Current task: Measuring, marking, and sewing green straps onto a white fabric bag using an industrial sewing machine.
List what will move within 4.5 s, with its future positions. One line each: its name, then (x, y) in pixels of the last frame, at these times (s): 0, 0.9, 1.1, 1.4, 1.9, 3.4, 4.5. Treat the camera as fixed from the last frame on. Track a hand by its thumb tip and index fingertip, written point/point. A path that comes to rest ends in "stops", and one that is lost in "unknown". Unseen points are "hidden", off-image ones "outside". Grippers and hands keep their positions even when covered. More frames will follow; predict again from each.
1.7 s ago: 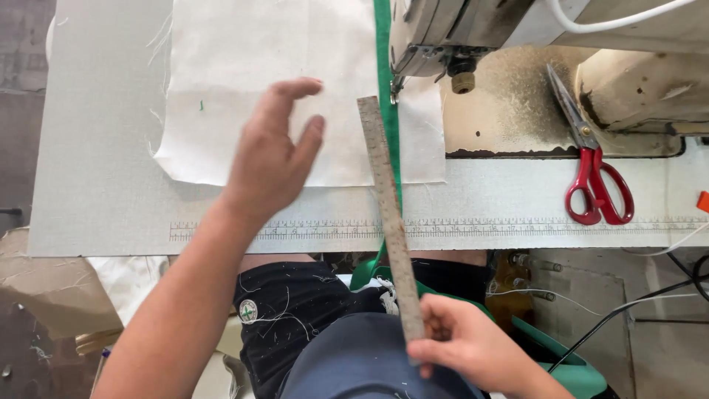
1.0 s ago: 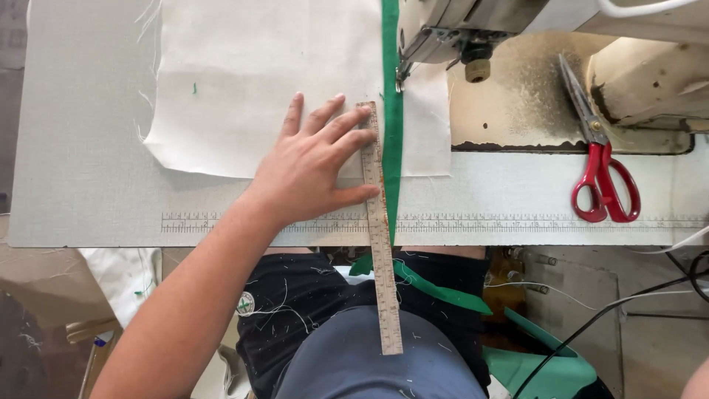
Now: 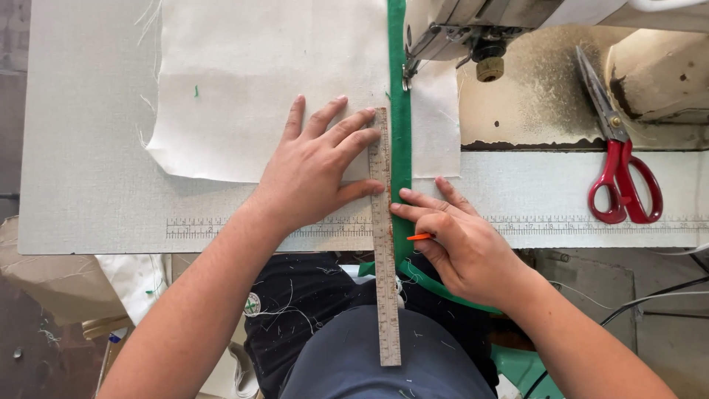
metal ruler: (383, 236) (383, 244) (382, 245) (380, 248) (380, 247) (377, 251) hidden
orange tailor's chalk: (420, 237) (420, 230) (417, 231) (413, 228) (397, 110) hidden hidden
green strap: (401, 144) (397, 148) (395, 151) (391, 144) (395, 159) (395, 159) (399, 140)
left hand: (385, 190)/(378, 132) (387, 212)/(377, 150) (389, 212)/(376, 153) (393, 209)/(388, 157) (390, 205)/(395, 161) (353, 178)/(361, 162) (395, 159)/(390, 122)
right hand: (419, 239)/(417, 240) (421, 236)/(420, 236) (420, 236)/(419, 236) (416, 233)/(406, 221) (413, 118)/(400, 105) (665, 303)/(623, 295) outside/(695, 183)

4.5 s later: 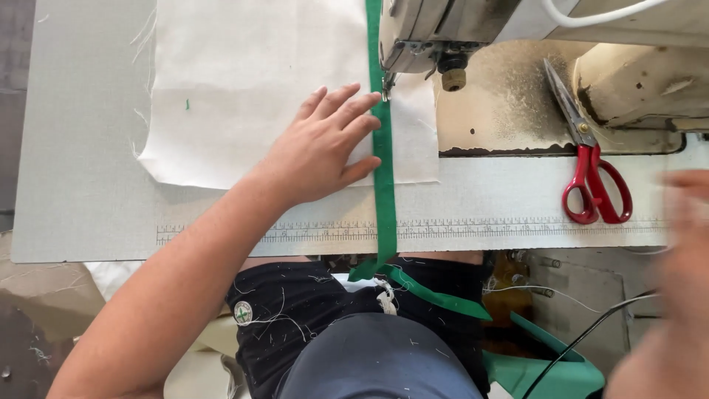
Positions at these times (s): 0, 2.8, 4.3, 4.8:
white fabric panel: (288, 72) (280, 100) (296, 184) (298, 183)
green strap: (383, 144) (383, 116) (411, 87) (409, 84)
left hand: (381, 163)/(376, 128) (328, 38)/(318, 10) (367, 132)/(375, 96) (366, 129)/(375, 92)
right hand: (682, 185)/(662, 179) (437, 207)/(424, 163) unknown

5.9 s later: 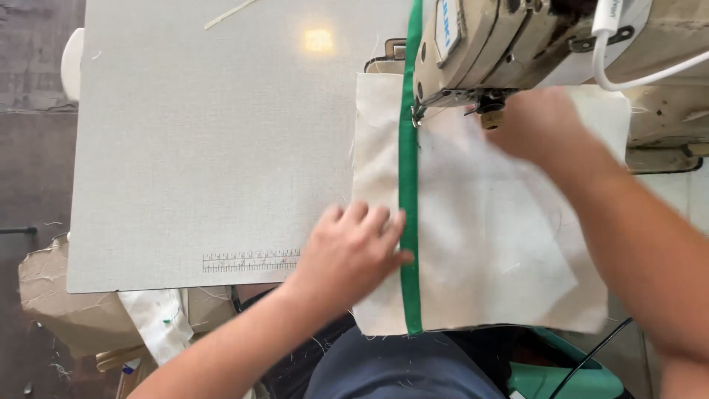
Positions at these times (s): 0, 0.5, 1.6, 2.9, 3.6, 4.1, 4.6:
white fabric panel: (487, 205) (497, 177) (488, 159) (485, 147) (485, 123) (510, 107) (506, 114)
green strap: (408, 139) (409, 139) (412, 140) (412, 128) (406, 72) (407, 42) (408, 45)
left hand: (405, 253)/(395, 214) (429, 237)/(416, 164) (433, 254)/(416, 176) (424, 247)/(413, 168) (419, 188)/(409, 112) (419, 148)/(407, 76) (416, 143)/(411, 77)
right hand: (485, 115)/(498, 113) (427, 250)/(424, 191) (442, 239)/(434, 207) (447, 263)/(426, 244) (445, 207)/(424, 190) (442, 178)/(423, 154) (669, 160)/(691, 140)

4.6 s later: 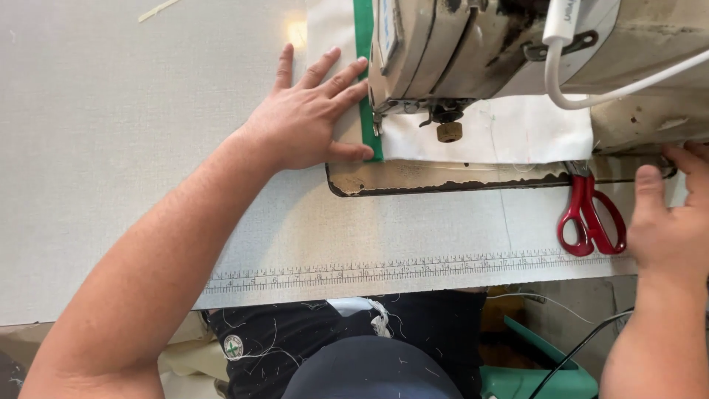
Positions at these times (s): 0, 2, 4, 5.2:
white fabric panel: (471, 122) (100, 127) (173, 62) (199, 100)
green strap: (363, 44) (23, 243) (208, 144) outside
red-handled scissors: (583, 183) (594, 171) hidden hidden
left hand: (375, 153)/(370, 79) (231, 169)/(201, 106) (193, 20)/(164, 16) outside
right hand: (643, 171)/(665, 149) (593, 199)/(604, 179) unknown

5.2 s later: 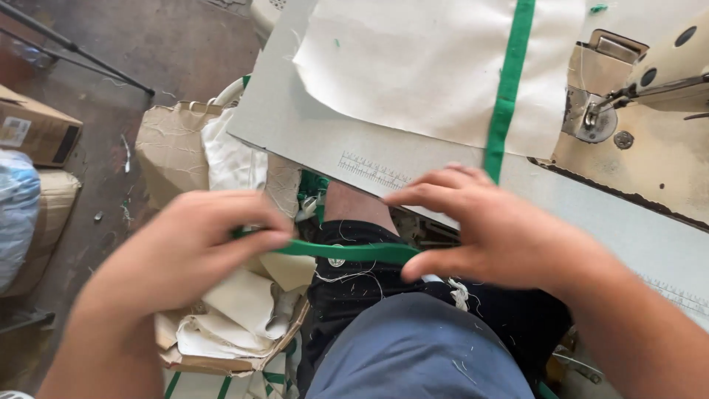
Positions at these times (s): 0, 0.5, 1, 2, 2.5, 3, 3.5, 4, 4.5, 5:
white fabric panel: (438, 55) (438, 55) (438, 55) (438, 55) (443, 59) (445, 61) (440, 67) (431, 64) (473, 58) (472, 58)
green strap: (354, 252) (397, 215) (500, 94) (486, 137) (497, 137) (502, 141) (498, 123) (498, 144) (492, 157) (487, 154)
left hand: (280, 243)/(288, 241) (195, 52)/(229, 50) unknown
right hand: (408, 277)/(387, 214) (448, 288)/(443, 270) (461, 160)/(473, 154) (474, 209)/(470, 191) (474, 231)/(473, 206) (508, 232)/(481, 206) (485, 189)/(487, 159) (474, 216)/(480, 178) outside outside

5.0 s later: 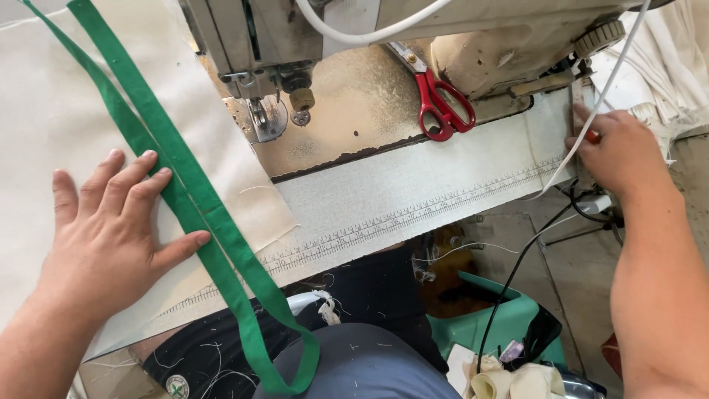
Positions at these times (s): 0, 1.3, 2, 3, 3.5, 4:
orange tailor's chalk: (592, 135) (462, 165) (169, 223) (178, 220) (634, 134) hidden
white fabric panel: (89, 139) outside outside outside (35, 179) (17, 229)
green strap: (202, 211) (199, 219) (200, 231) (201, 227) (222, 222) (225, 220)
left hand: (204, 242)/(165, 174) (210, 242)/(167, 169) (211, 249)/(158, 175) (212, 246)/(163, 171) (220, 214)/(197, 170) (215, 200)/(178, 139)
right hand: (590, 143)/(580, 125) (450, 180)/(442, 171) (186, 215)/(172, 215) (188, 210)/(182, 215) (626, 140)/(624, 129) (471, 165)/(447, 166)

